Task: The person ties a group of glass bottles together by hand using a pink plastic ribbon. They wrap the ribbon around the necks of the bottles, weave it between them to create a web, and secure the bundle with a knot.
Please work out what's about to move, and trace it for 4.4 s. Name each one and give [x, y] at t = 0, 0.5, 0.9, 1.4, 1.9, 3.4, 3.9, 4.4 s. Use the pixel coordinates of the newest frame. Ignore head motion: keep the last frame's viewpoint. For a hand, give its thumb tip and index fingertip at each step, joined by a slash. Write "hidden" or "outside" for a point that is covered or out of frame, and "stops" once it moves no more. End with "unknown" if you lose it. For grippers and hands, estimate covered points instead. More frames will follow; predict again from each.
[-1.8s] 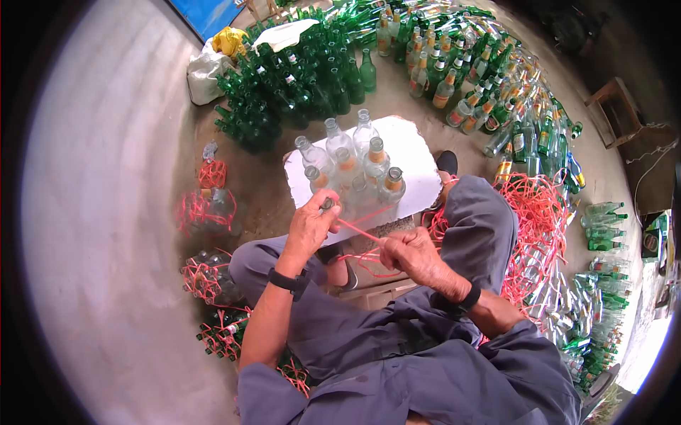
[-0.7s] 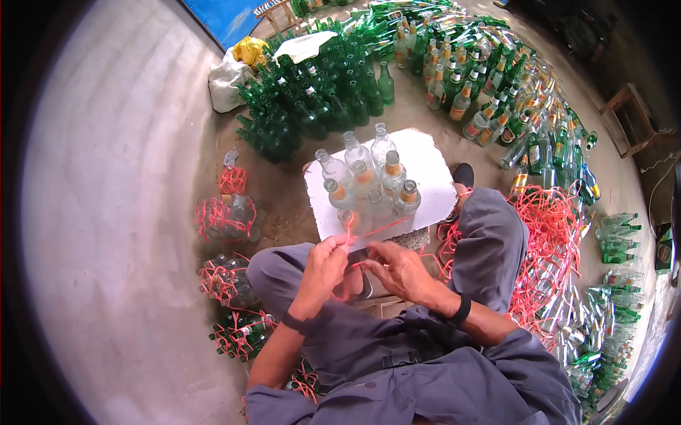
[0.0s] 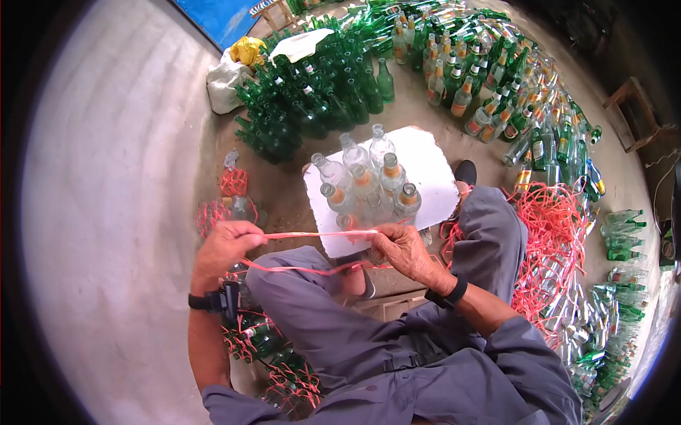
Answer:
pink plastic ribbon: [317, 234] [385, 157] [412, 150] [396, 149] [398, 155] hidden [378, 215] [377, 215]
left hand: [258, 238]/[263, 241] [307, 135]/[311, 136] [375, 117]/[369, 115] [337, 133]/[337, 138] [313, 177]/[314, 183] unknown
right hand: [372, 234]/[366, 243] [382, 222]/[372, 237] [403, 206]/[387, 224] [407, 203]/[392, 217] [407, 203]/[401, 212] unknown

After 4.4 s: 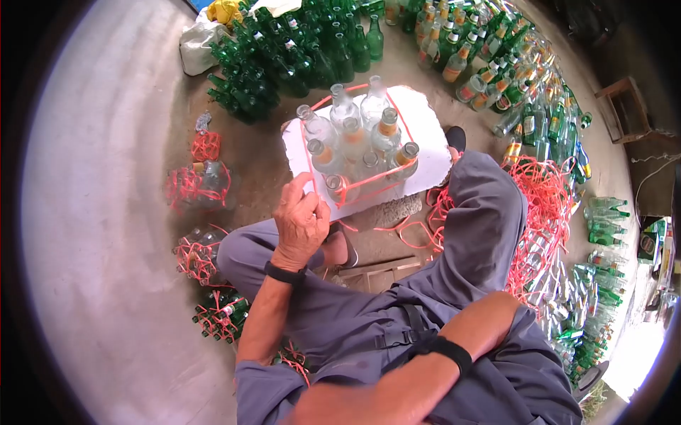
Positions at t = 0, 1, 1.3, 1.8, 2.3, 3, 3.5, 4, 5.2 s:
pink plastic ribbon: [375, 177] [370, 180] [370, 181] [373, 181] [372, 180] [355, 188] [349, 189] [341, 195] [371, 180]
left hand: [319, 201]/[315, 205] [295, 171]/[294, 176] [308, 180]/[309, 173] [345, 205]/[325, 188] [349, 195]/[323, 179] [345, 195]/[318, 181] [345, 195]/[322, 185] [345, 196]/[325, 175] [345, 195]/[321, 180]
right hand: outside [347, 206]/[358, 193] [346, 208]/[359, 191] [335, 212]/[346, 203] [343, 216]/[349, 210] [305, 155]/[329, 154] [305, 155]/[327, 161] [313, 176]/[314, 168] [381, 129]/[395, 125]

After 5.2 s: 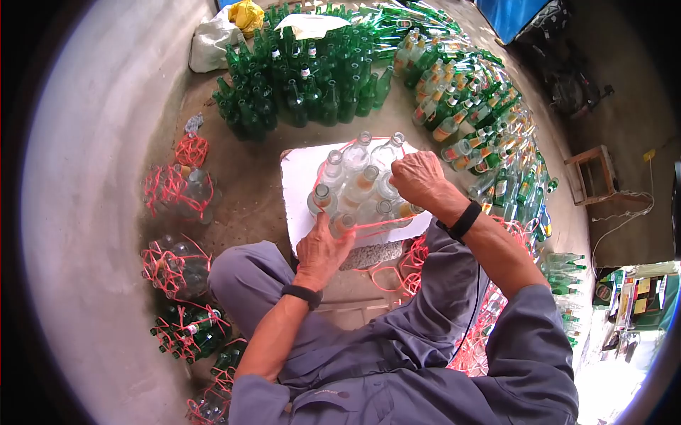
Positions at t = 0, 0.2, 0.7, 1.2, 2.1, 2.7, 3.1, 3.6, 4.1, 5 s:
pink plastic ribbon: [378, 224] [378, 225] [378, 222] [376, 223] [379, 223] [340, 231] [372, 218] [369, 216] [361, 215] [359, 225]
left hand: [352, 235]/[330, 216] [351, 236]/[329, 217] [352, 235]/[329, 219] [352, 237]/[328, 220] [354, 236]/[329, 220] [352, 235]/[332, 221] [351, 235]/[333, 217] [354, 234]/[338, 230] [347, 235]/[328, 237] [346, 236]/[332, 239]
right hand: [395, 181]/[407, 179] [406, 178]/[415, 178] [407, 172]/[418, 169] [368, 180]/[380, 179] [379, 179]/[390, 178] [366, 203]/[372, 189] [459, 245]/[463, 234] [455, 299]/[452, 302] [450, 301]/[444, 304] [454, 232]/[461, 230]

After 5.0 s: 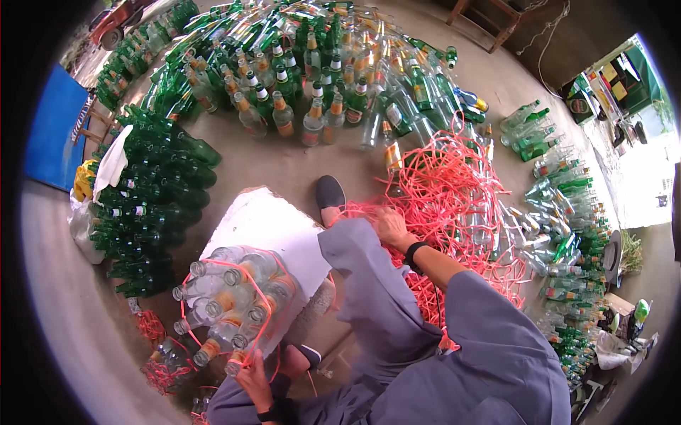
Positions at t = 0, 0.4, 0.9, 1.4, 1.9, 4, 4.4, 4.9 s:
pink plastic ribbon: [262, 327] [273, 341] [272, 339] [267, 324] [268, 323] [267, 321] [271, 334] [269, 333]
right hand: [368, 223]/[376, 211] [354, 175]/[357, 159] [373, 216]/[375, 212] [368, 251]/[373, 249] [415, 299]/[418, 303] [429, 205]/[430, 208] [357, 210]/[358, 207] [363, 165]/[363, 165]

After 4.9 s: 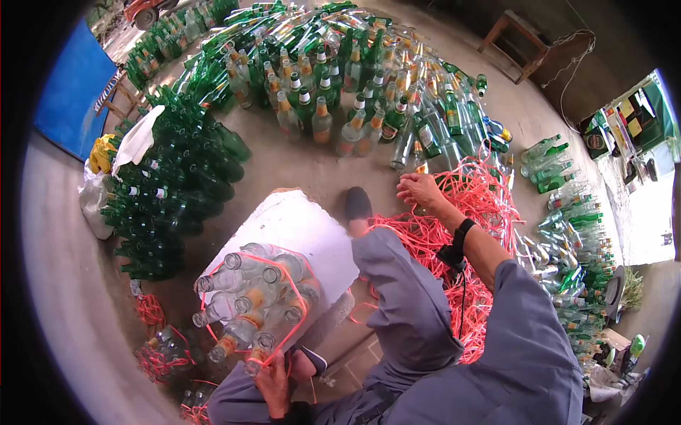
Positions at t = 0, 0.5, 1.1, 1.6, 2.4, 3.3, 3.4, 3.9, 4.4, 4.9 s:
pink plastic ribbon: [291, 335] [282, 330] [270, 326] [264, 328] [263, 321] [263, 309] [265, 309] [267, 330] [272, 327] [284, 321]
clear unlabeled glass bottle: hidden hidden hidden hidden hidden [490, 255] [491, 256] [495, 273] [485, 299] [502, 295]
left hand: [274, 352]/[276, 360] [281, 352]/[278, 358] [275, 353]/[268, 361] [274, 351]/[267, 356] [272, 351]/[268, 355] [274, 351]/[277, 351] [275, 351]/[277, 350] [274, 352]/[267, 355] [277, 351]/[272, 353] [282, 353]/[271, 346]
right hand: [401, 181]/[399, 181] [435, 255]/[437, 247] [476, 284]/[490, 279] [441, 294]/[452, 288] [497, 257]/[501, 252] [487, 257]/[500, 258] [487, 259]/[499, 259] [487, 287]/[485, 282] [491, 296]/[481, 298] [508, 288]/[503, 288]

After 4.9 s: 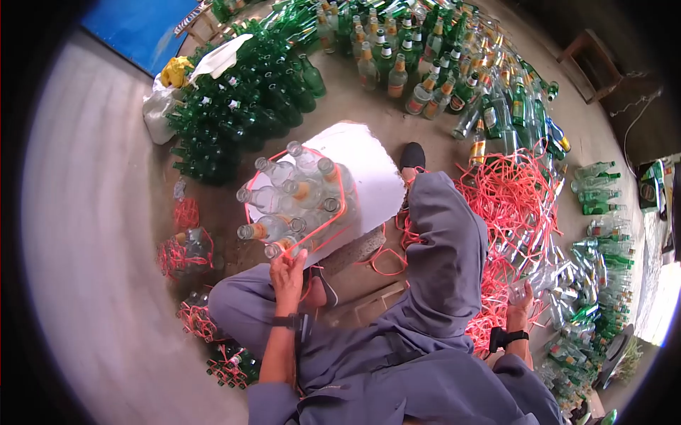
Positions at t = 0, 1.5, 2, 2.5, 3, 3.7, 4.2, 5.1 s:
pink plastic ribbon: [317, 231] [312, 236] [312, 235] [313, 235] [310, 238] [309, 238] [305, 241] [313, 234]
clear unlabeled glass bottle: [520, 287] [256, 161] [246, 168] [239, 174] [244, 198] [232, 212] [225, 237] [232, 240]
left hand: [303, 260]/[296, 251] [303, 253]/[279, 247] stops
right hand: [528, 282]/[524, 281] [249, 225]/[258, 176] [245, 229]/[254, 180] [244, 227]/[250, 185] [249, 235]/[255, 198] [226, 233]/[241, 195] [217, 243]/[218, 219] [237, 233]/[246, 226]

